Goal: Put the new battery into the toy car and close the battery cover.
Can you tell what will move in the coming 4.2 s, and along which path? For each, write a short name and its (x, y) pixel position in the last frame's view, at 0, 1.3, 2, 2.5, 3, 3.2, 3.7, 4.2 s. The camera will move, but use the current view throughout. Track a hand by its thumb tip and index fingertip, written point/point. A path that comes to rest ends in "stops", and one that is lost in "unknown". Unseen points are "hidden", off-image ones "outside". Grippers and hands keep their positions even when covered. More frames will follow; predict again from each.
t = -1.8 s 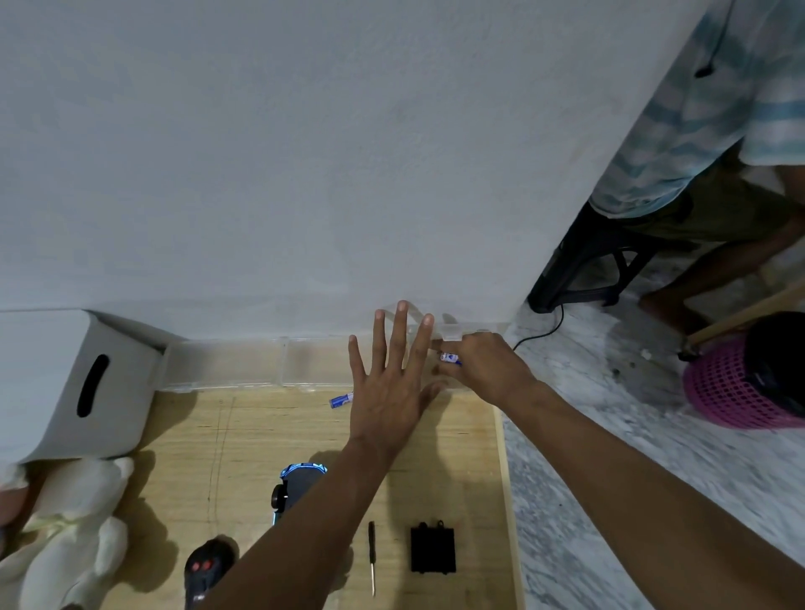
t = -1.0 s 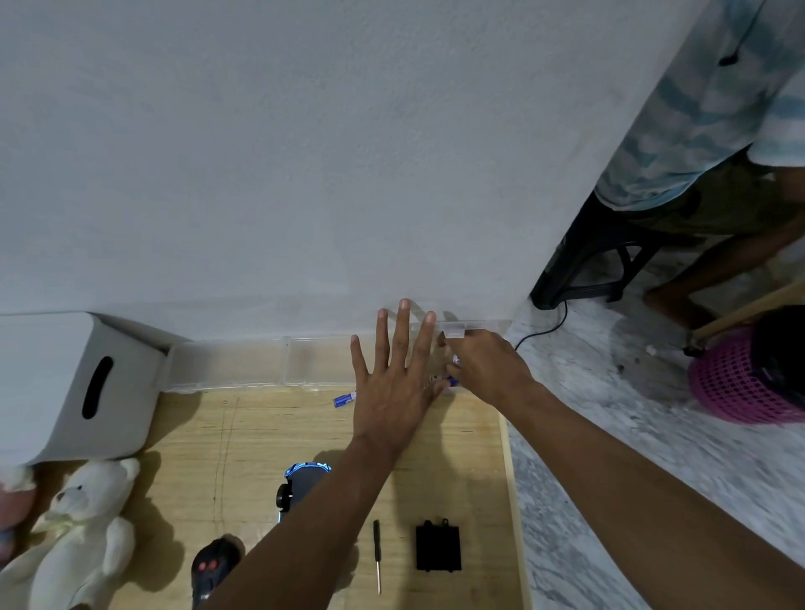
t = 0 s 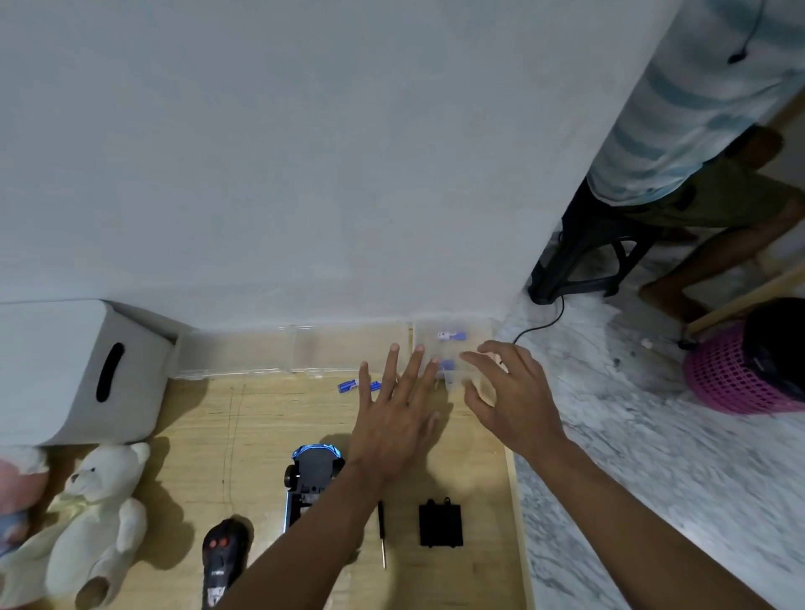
blue toy car: (312, 484) (310, 517) (287, 472) (279, 465) (279, 463) (276, 463) (274, 460) (281, 453)
blue and white AA battery: (350, 385) (350, 385) (350, 385) (350, 385) (350, 385) (350, 385) (353, 396) (294, 434)
blue and white AA battery: (376, 385) (376, 385) (368, 386) hidden hidden hidden hidden (319, 434)
left hand: (434, 406)/(426, 360) (311, 577)/(306, 455) (284, 517)/(282, 405) (276, 512)/(275, 404) (274, 512)/(274, 404) (272, 511)/(271, 405) (273, 505)/(275, 406) (282, 495)/(280, 399)
right hand: (471, 381)/(469, 358) (360, 453)/(349, 430) (396, 414)/(382, 383) (375, 405)/(379, 404) (359, 401)/(361, 408) (355, 399)/(361, 405) (352, 402)/(363, 396) (284, 443)/(283, 429)

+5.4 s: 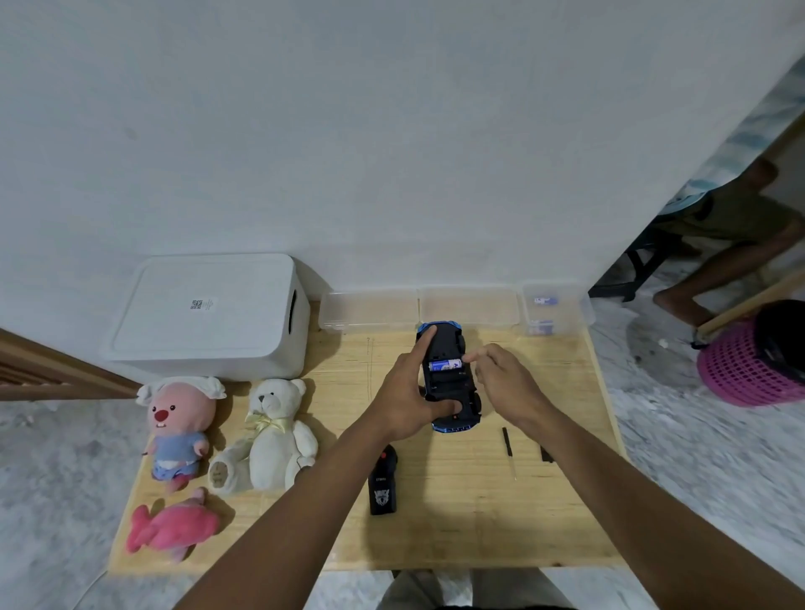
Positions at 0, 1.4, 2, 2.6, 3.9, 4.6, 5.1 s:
blue toy car: (448, 376) (445, 387) (447, 382) (451, 384) (500, 392) (510, 425) (539, 427)
black battery cover: (547, 453) (547, 453) (547, 453) (547, 453) hidden (569, 446) (572, 425)
blue and white AA battery: (445, 365) (437, 373) (443, 369) (448, 371) (500, 380) (508, 414) (525, 417)
blue and white AA battery: hidden (439, 385) (445, 381) (448, 381) (501, 391) (510, 424) (527, 428)
blue and white AA battery: hidden hidden (472, 364) (472, 378) (501, 403) (514, 435) (532, 438)
left hand: (455, 407)/(431, 328) (455, 421)/(435, 338) (453, 415)/(433, 336) (459, 418)/(437, 338) (506, 429)/(492, 347) (518, 461)/(497, 388) (546, 463)/(525, 386)
right hand: (480, 356)/(463, 358) (435, 387)/(431, 384) (465, 371)/(459, 340) (452, 391)/(470, 372) (515, 397)/(522, 402) (566, 466)/(560, 432) (560, 442)/(553, 401)

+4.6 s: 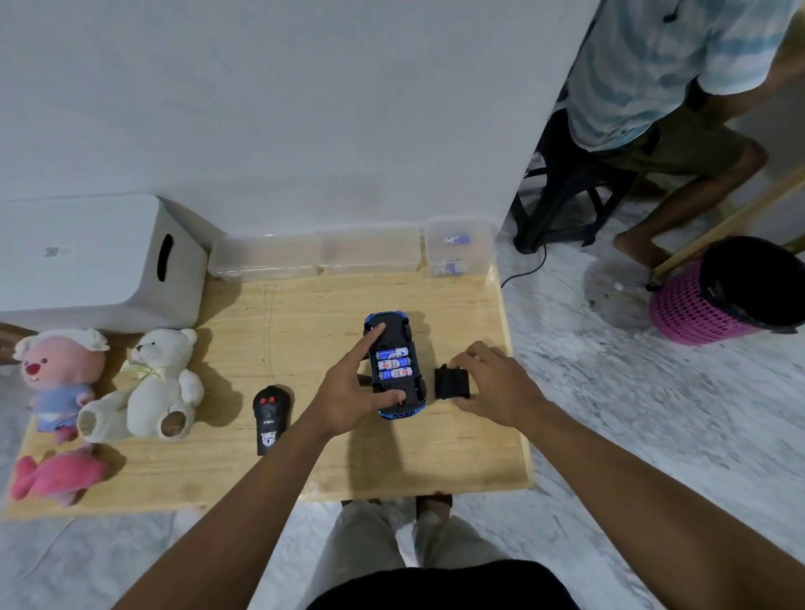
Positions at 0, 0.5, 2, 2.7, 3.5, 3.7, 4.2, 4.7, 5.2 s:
blue toy car: (394, 365) (414, 364) (392, 360) (389, 360) (317, 343) (318, 332) (311, 326) (304, 326) (299, 318)
black battery cover: (452, 382) (430, 363) (382, 366) (377, 369) (271, 344) (264, 334) (242, 328) (230, 330) (216, 323)
small black screwdriver: hidden hidden hidden hidden (393, 339) (340, 284) (319, 268) (309, 271) (316, 262)
left hand: (399, 398)/(384, 328) (418, 399)/(404, 325) (399, 398)/(382, 317) (398, 393)/(375, 316) (322, 378)/(309, 299) (322, 369)/(311, 286) (314, 364)/(305, 276) (308, 365)/(297, 277) (302, 356)/(290, 267)
right hand: (455, 402)/(455, 370) (428, 378)/(426, 338) (402, 346)/(392, 341) (388, 344)/(402, 335) (391, 328)/(396, 322) (345, 278)/(348, 268) (322, 271)/(321, 261) (311, 275)/(313, 266) (323, 261)/(324, 249)

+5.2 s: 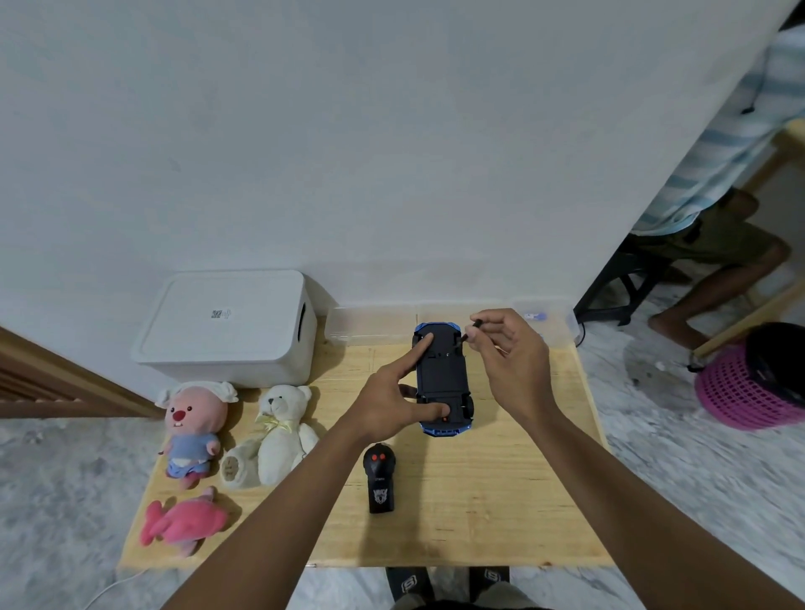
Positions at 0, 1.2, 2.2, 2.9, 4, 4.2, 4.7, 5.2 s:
blue toy car: (443, 379) (447, 378) (440, 375) (418, 385) (405, 381) stops
black battery cover: (443, 376) (447, 375) (440, 373) (418, 381) (405, 377) stops
left hand: (447, 412)/(433, 334) (452, 410)/(437, 333) (444, 407)/(430, 329) (421, 417)/(407, 335) (405, 411)/(392, 334) stops
right hand: (473, 331)/(474, 321) (460, 331)/(449, 320) (451, 315)/(440, 304) (426, 321)/(416, 310) (400, 319)/(396, 310) (405, 317)/(394, 309) (412, 313)/(402, 304) (406, 317)/(400, 309)

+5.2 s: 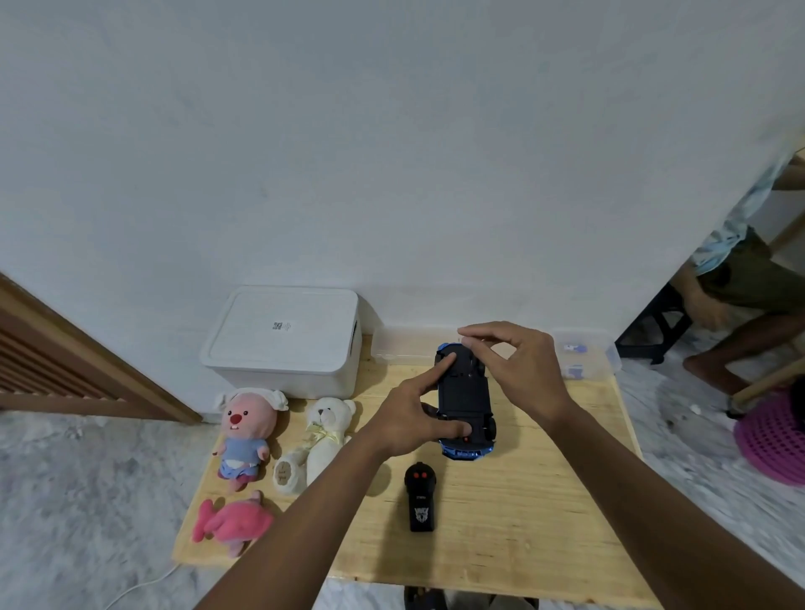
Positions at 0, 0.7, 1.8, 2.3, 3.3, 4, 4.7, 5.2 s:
blue toy car: (464, 400) (476, 401) (490, 403) (494, 409) (497, 401) (532, 383) (518, 420) (524, 457)
black battery cover: (464, 396) (474, 397) (485, 397) (488, 402) (490, 395) hidden hidden hidden
left hand: (465, 429)/(453, 353) (475, 428)/(464, 353) (485, 431)/(473, 354) (489, 436)/(477, 359) (492, 431)/(480, 355) (498, 377)/(478, 327) (494, 411)/(487, 381) (517, 456)/(501, 423)
right hand: (469, 340)/(463, 332) (476, 342)/(470, 333) (492, 342)/(485, 331) (498, 346)/(488, 339) (552, 346)/(531, 337) (524, 383)/(522, 348) (520, 433)/(521, 386) (525, 483)/(526, 438)

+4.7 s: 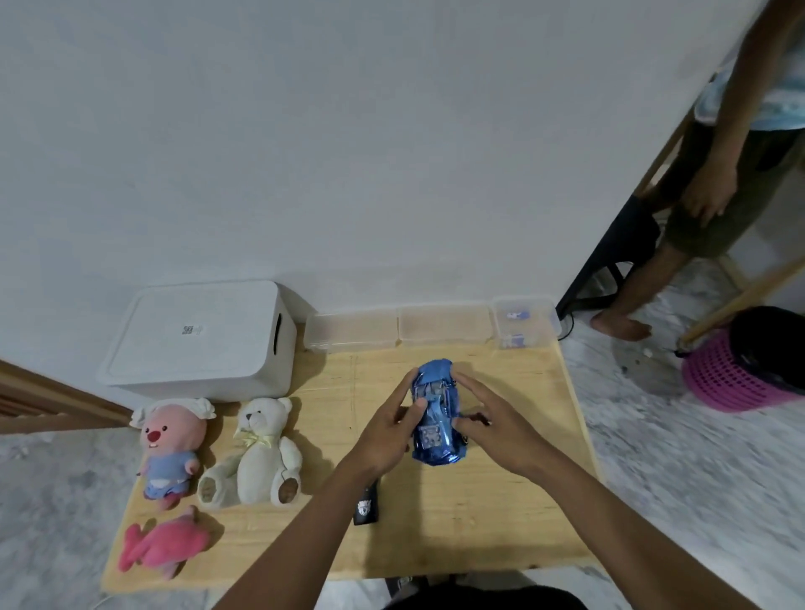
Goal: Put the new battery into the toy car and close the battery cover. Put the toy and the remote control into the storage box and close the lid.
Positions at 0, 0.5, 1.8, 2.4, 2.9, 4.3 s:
blue toy car: (436, 413) (452, 445) stops
long clear plastic box lid: (351, 331) (351, 331) (350, 324) (346, 310) (352, 306) (354, 310)
left hand: (424, 398)/(418, 366) (455, 437)/(439, 404) (342, 345)/(330, 311) (347, 328)/(339, 298) (336, 347)/(336, 295) (340, 344)/(336, 296)
right hand: (450, 419)/(449, 370) (464, 464)/(465, 417) (371, 339)/(377, 311) (366, 306)/(376, 298) (373, 290)/(379, 288) (378, 317)/(379, 292)

